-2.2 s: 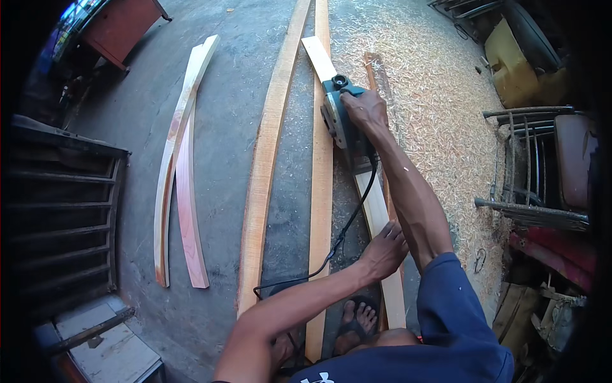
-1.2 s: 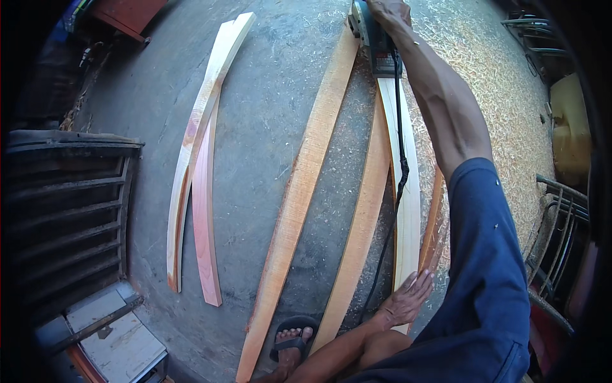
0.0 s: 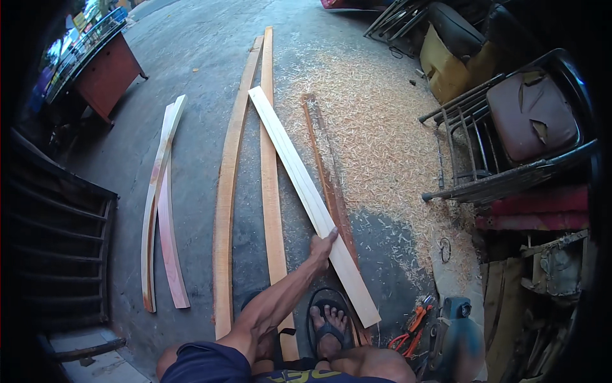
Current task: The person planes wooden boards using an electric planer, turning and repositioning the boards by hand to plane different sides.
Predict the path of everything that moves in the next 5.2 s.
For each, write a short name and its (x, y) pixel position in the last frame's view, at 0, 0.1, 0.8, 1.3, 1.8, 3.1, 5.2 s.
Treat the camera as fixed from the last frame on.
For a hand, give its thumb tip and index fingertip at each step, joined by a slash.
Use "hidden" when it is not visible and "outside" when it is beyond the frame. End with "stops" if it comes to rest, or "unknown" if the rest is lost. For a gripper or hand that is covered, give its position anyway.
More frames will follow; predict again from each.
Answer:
teal electric planer: (456, 337) (456, 339) (420, 304) (402, 290) (381, 250) (382, 264) (398, 288)
pale wooden board: (308, 196) (308, 190) (319, 171) (324, 174) (309, 155) (322, 189) (322, 189)
black power cord: (328, 254) (334, 266) (370, 339) (374, 340) (372, 330) (331, 337) (338, 341)
left hand: (336, 228)/(332, 234) (317, 197)/(329, 206) (320, 165)/(322, 172) (328, 172)/(308, 152) (323, 172)/(311, 153) (279, 349)/(277, 343) (295, 322)/(290, 320)
right hand: (464, 339)/(466, 336) (464, 342)/(465, 340) (433, 318)/(436, 315) (412, 301)/(419, 301) (391, 257)/(396, 257) (391, 274)/(397, 269) (408, 301)/(413, 295)

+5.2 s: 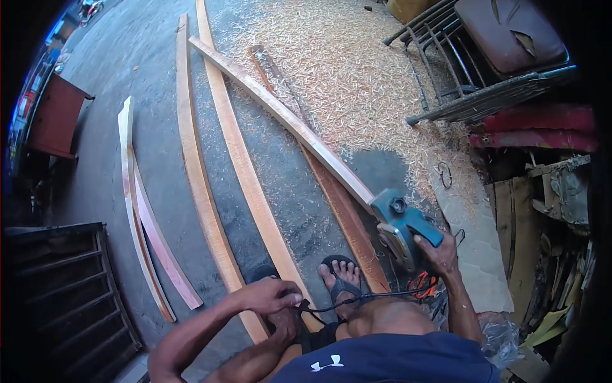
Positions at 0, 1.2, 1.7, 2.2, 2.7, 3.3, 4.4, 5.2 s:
teal electric planer: (404, 228) (336, 177) (255, 98) (280, 131) (445, 252) (453, 255) (390, 236) (260, 129)
pale wooden board: (298, 131) (298, 131) (298, 131) (298, 131) (280, 136) (254, 88) (268, 141) (269, 137)
black power cord: (354, 300) (399, 243) (338, 190) (352, 204) (381, 293) (384, 301) (373, 290) (340, 246)
left hand: (303, 292)/(299, 289) (337, 231)/(332, 238) (251, 194)/(243, 194) (247, 191)/(241, 192) (284, 115)/(259, 123) (227, 107)/(229, 89) (217, 122)/(223, 97) (286, 235)/(293, 219)
right hand: (418, 241)/(422, 233) (339, 183)/(348, 178) (242, 80)/(260, 90) (277, 118)/(293, 128) (458, 259)/(458, 255) (466, 264)/(466, 263) (404, 256)/(415, 252) (255, 113)/(273, 123)

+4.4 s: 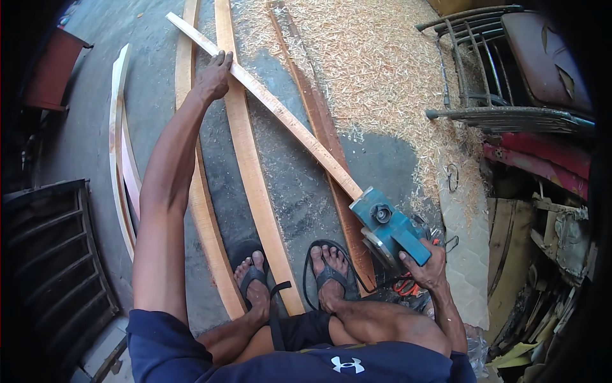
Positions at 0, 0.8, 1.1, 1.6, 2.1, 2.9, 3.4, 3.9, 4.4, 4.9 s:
teal electric planer: (390, 233) (269, 92) (334, 163) (427, 239) (385, 227) (228, 60) (224, 54) (379, 205) (349, 168) (254, 79)
black power cord: (363, 285) (340, 237) (343, 263) (358, 294) (321, 293) (260, 185) (260, 171) (326, 286) (320, 267) (280, 188)
left hand: (219, 77)/(231, 51) (279, 212)/(289, 195) (305, 298)/(314, 291) (315, 302)/(323, 301) (223, 314)/(227, 315) (222, 310)/(234, 306) (231, 301)/(240, 300) (220, 293)/(233, 303) (228, 288)/(240, 296) (221, 287)/(235, 295)
right hand: (401, 256)/(412, 254) (266, 73)/(285, 88) (349, 163)/(358, 163) (440, 258)/(443, 250) (394, 248)/(405, 246) (210, 36)/(229, 39) (208, 30)/(223, 34) (392, 224)/(400, 218) (360, 179)/(369, 178) (242, 56)/(262, 64)

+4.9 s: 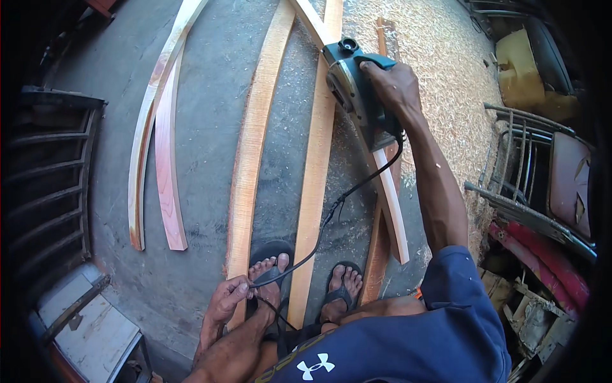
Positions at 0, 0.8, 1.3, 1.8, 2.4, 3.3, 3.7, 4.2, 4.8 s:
teal electric planer: (361, 91) (321, 5) (343, 59) (411, 255) (400, 208) (308, 1) outside outside (503, 180)
pale wooden board: (371, 139) (371, 139) (371, 139) (371, 139) (371, 139) (371, 139) (371, 139) (371, 139) (357, 93)
black power cord: (337, 204) (315, 121) (322, 184) (356, 302) (349, 300) (330, 117) (320, 69) (375, 161) (432, 259)
left hand: (245, 284)/(252, 294) (235, 297)/(254, 282) (240, 300)/(259, 295) (284, 304)/(286, 308) (283, 308)/(282, 298) (308, 241)/(303, 243) (308, 172)/(317, 181) (307, 217)/(313, 219) (367, 126)/(355, 116)
right hand: (365, 64)/(373, 81) outside (336, 29)/(346, 43) (415, 271)/(419, 270) (408, 219)/(412, 218) outside outside outside (522, 189)/(511, 193)

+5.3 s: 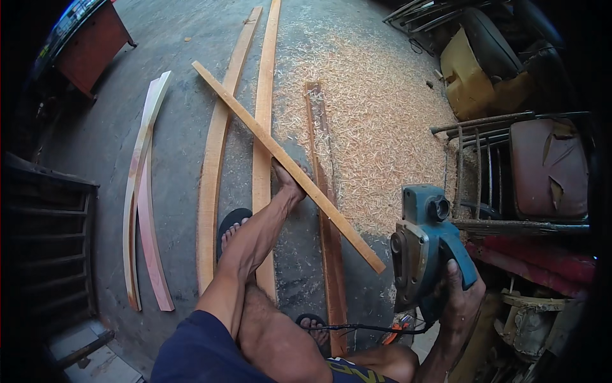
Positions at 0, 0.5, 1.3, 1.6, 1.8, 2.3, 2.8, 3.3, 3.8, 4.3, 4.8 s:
teal electric planer: (430, 251) (400, 289) (384, 297) (372, 303) (364, 287) (303, 176) (340, 245) (358, 279) (304, 170) (307, 173) (395, 311)
pale wooden board: (287, 163) (300, 174) (301, 183) (301, 181) (301, 181) (301, 181) (301, 181) (301, 181) (301, 181) (301, 181) (295, 155)
black power cord: (354, 327) (335, 335) (333, 339) (333, 339) (324, 338) (314, 297) (304, 326) (310, 335) (295, 286) (298, 285) (310, 340)
left hand: (269, 156)/(297, 165) (300, 159)/(299, 165) (292, 153)/(294, 155) (289, 189)/(285, 189) (279, 297)/(280, 291) (253, 325)/(251, 323) (231, 328)/(230, 323) (251, 328)/(242, 322) (239, 321)/(235, 318) (239, 317)/(233, 314) (310, 218)/(327, 203)
right hand: (453, 260)/(448, 261) (410, 307)/(414, 305) (389, 318)/(395, 315) (377, 322)/(386, 319) (369, 306)/(379, 303) (298, 154)/(313, 172) (345, 253)/(354, 253) (363, 295)/(371, 293) (301, 147)/(314, 165) (305, 155)/(317, 171) (403, 324)/(403, 324)

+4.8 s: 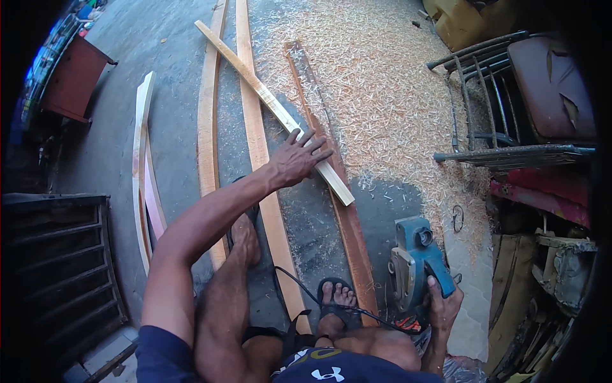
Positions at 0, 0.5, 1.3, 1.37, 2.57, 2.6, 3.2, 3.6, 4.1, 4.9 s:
teal electric planer: (420, 263) (412, 254) (253, 85) (240, 76) (251, 80) (249, 76) (233, 57) (277, 111) (227, 40) (290, 134)
pale wooden board: (277, 108) (163, 71) stops
black power cord: (330, 306) (343, 308) (303, 198) (284, 178) (282, 181) (281, 176) (267, 148) (288, 214) (265, 131) (290, 239)
left hand: (313, 174)/(327, 155) (323, 246)/(327, 239) (270, 277)/(268, 276) (267, 270)/(268, 272) (248, 252)/(256, 260) (248, 250)/(256, 258) (243, 245)/(252, 251) (247, 258)/(258, 263) (244, 239)/(256, 246) (218, 256)/(229, 272)
right hand: (430, 277)/(431, 277) (415, 276)/(423, 275) (236, 70)/(261, 80) (224, 57)/(249, 66) (246, 65)/(263, 73) (242, 58)/(260, 68) (222, 39)/(236, 44) (276, 106)/(292, 110) (210, 22)/(227, 25) (297, 136)/(309, 137)

